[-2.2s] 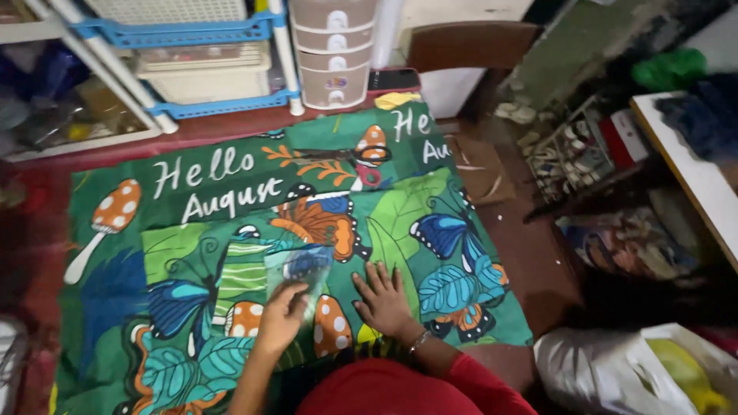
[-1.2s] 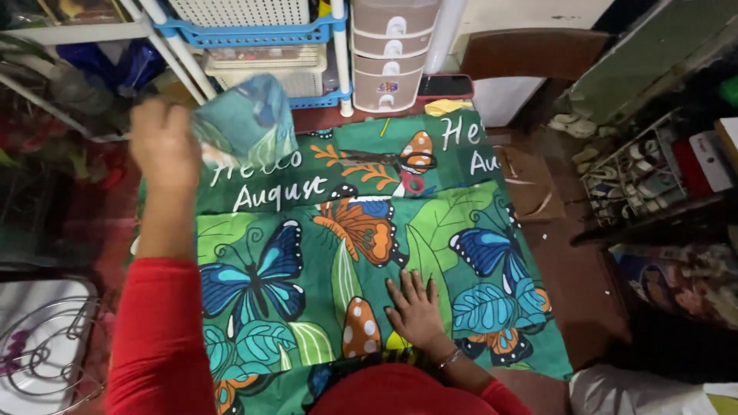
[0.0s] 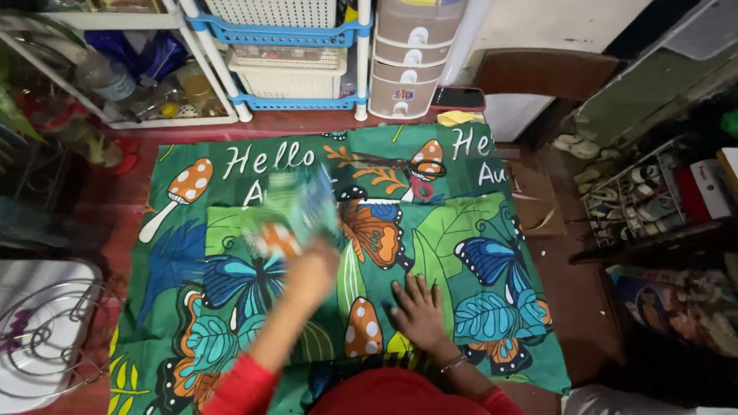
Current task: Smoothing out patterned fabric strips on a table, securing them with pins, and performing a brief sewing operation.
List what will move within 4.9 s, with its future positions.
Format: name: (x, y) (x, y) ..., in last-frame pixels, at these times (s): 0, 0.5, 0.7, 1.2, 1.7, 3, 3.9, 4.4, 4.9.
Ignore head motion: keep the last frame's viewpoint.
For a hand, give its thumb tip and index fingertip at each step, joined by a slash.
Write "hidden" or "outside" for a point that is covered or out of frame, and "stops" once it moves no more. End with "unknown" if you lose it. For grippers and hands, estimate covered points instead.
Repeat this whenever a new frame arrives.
small green patterned fabric piece: (294, 213) (351, 293) (349, 296) (368, 292) (368, 292) (363, 286) (368, 288) stops
left hand: (325, 265)/(329, 260) (321, 303)/(302, 288) (319, 305)/(294, 291) (298, 299)/(286, 282) (339, 279)/(313, 262) (408, 246)/(411, 221) (322, 272)/(306, 268) (325, 280)/(315, 270) (314, 275)/(309, 262)
right hand: (395, 304)/(395, 279) (389, 314)/(392, 275) (376, 323)/(381, 281) (477, 267)/(466, 259) (400, 272)/(406, 248) (410, 284)/(414, 255) (422, 269)/(428, 252) (420, 261)/(420, 264) (419, 261)/(418, 260)

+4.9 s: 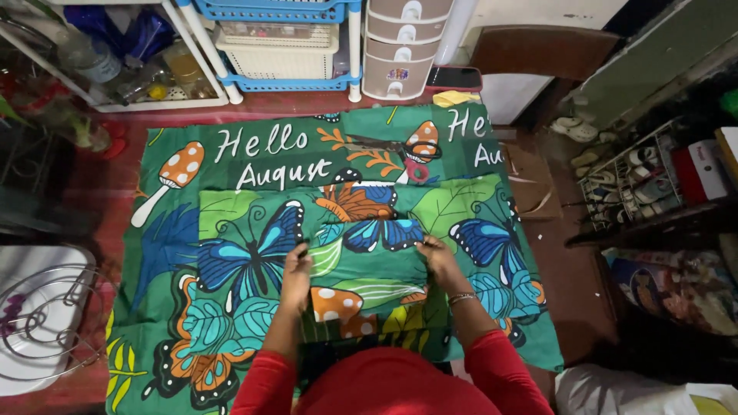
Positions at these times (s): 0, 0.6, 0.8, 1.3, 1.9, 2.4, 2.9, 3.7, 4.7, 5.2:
small green patterned fabric piece: (368, 269) (367, 269) (368, 270) (369, 269) (366, 268) (366, 262) (371, 244) stops
left hand: (311, 256)/(305, 244) (316, 266)/(307, 243) (322, 275)/(327, 256) (320, 266)/(317, 242) (314, 251)/(310, 240) (312, 247)/(318, 235) (325, 228)/(320, 216) (329, 217)/(319, 199) (403, 255)/(399, 226) (396, 263)/(392, 233)
right hand: (416, 241)/(415, 240) (410, 246)/(407, 225) (412, 247)/(410, 222) (412, 247)/(410, 220) (412, 253)/(412, 230) (407, 236)/(410, 214) (409, 210)/(404, 201) (404, 201)/(407, 193) (405, 200)/(405, 191) (408, 195)/(408, 190)

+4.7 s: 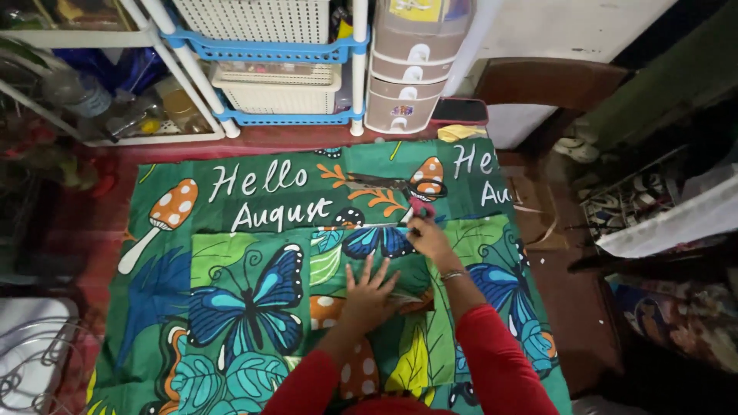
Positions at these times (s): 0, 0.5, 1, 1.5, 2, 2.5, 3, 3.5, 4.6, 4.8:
left hand: (405, 302)/(401, 270) (397, 310)/(393, 277) (354, 272)/(343, 247) (296, 256)/(293, 238) (298, 325)/(296, 298) (310, 370)/(300, 341) (327, 365)/(318, 339) (332, 364)/(326, 340) (332, 363)/(320, 342) (331, 357)/(322, 341)
right hand: (406, 235)/(407, 225) (409, 228)/(409, 222) (384, 271)/(387, 248) (419, 255)/(422, 236) (432, 317)/(436, 289) (425, 356)/(427, 322) (410, 355)/(412, 325) (409, 352)/(409, 323) (258, 214)/(254, 215) (236, 223)/(234, 237)

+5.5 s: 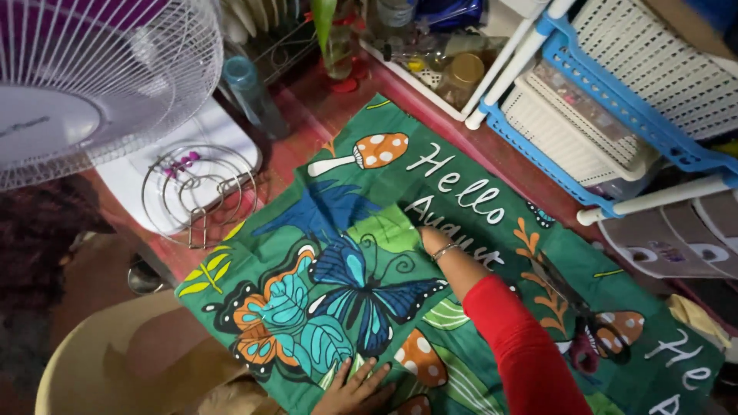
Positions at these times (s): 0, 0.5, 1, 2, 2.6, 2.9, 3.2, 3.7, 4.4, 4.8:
small green patterned fabric piece: (459, 348) (459, 348) (459, 348) (459, 348) (459, 348) (459, 348) (470, 341) (488, 346) stops
left hand: (382, 405)/(396, 383) (374, 405)/(393, 388) outside/(392, 393) (427, 346)/(436, 320) (411, 306)/(415, 275) (433, 311)/(440, 294) (448, 320)/(456, 300) (457, 308)/(465, 284) (403, 379)/(414, 347) (385, 393)/(397, 360)
right hand: (388, 229)/(388, 238) (406, 203)/(389, 210) (412, 238)/(401, 218) outside outside outside/(564, 404) (501, 393)/(530, 377) (511, 383)/(551, 371) outside outside

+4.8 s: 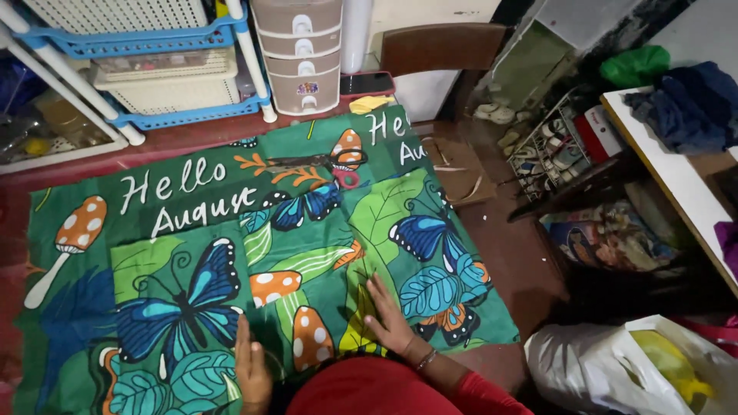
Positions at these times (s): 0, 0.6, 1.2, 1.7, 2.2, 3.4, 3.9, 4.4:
left hand: (254, 342)/(242, 318) (258, 343)/(246, 319) (261, 340)/(250, 318) (265, 339)/(253, 316) (265, 337)/(250, 316) (224, 346)/(181, 336) stops
right hand: (364, 315)/(367, 278) (357, 319)/(359, 285) (354, 317)/(353, 289) (354, 317)/(352, 292) (363, 308)/(357, 286) (404, 267)/(417, 241) stops

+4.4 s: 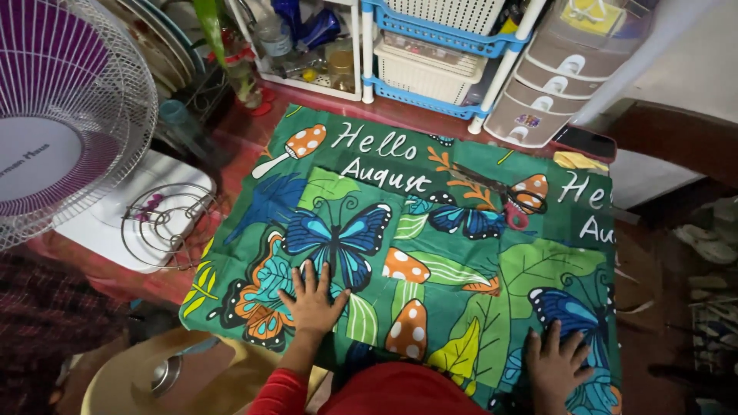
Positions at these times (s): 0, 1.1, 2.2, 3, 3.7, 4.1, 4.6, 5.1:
left hand: (349, 290)/(325, 262) (348, 290)/(324, 262) (349, 289)/(325, 261) (349, 292)/(325, 263) (349, 291)/(325, 263) (350, 290)/(326, 262) (366, 329)/(349, 288) (366, 327)/(347, 288)
right hand: (532, 334)/(559, 320) (533, 335)/(560, 321) (535, 329)/(558, 316) (537, 332)/(562, 319) (538, 332)/(561, 318) (538, 330)/(561, 317) (501, 347)/(525, 325) (506, 355)/(529, 333)

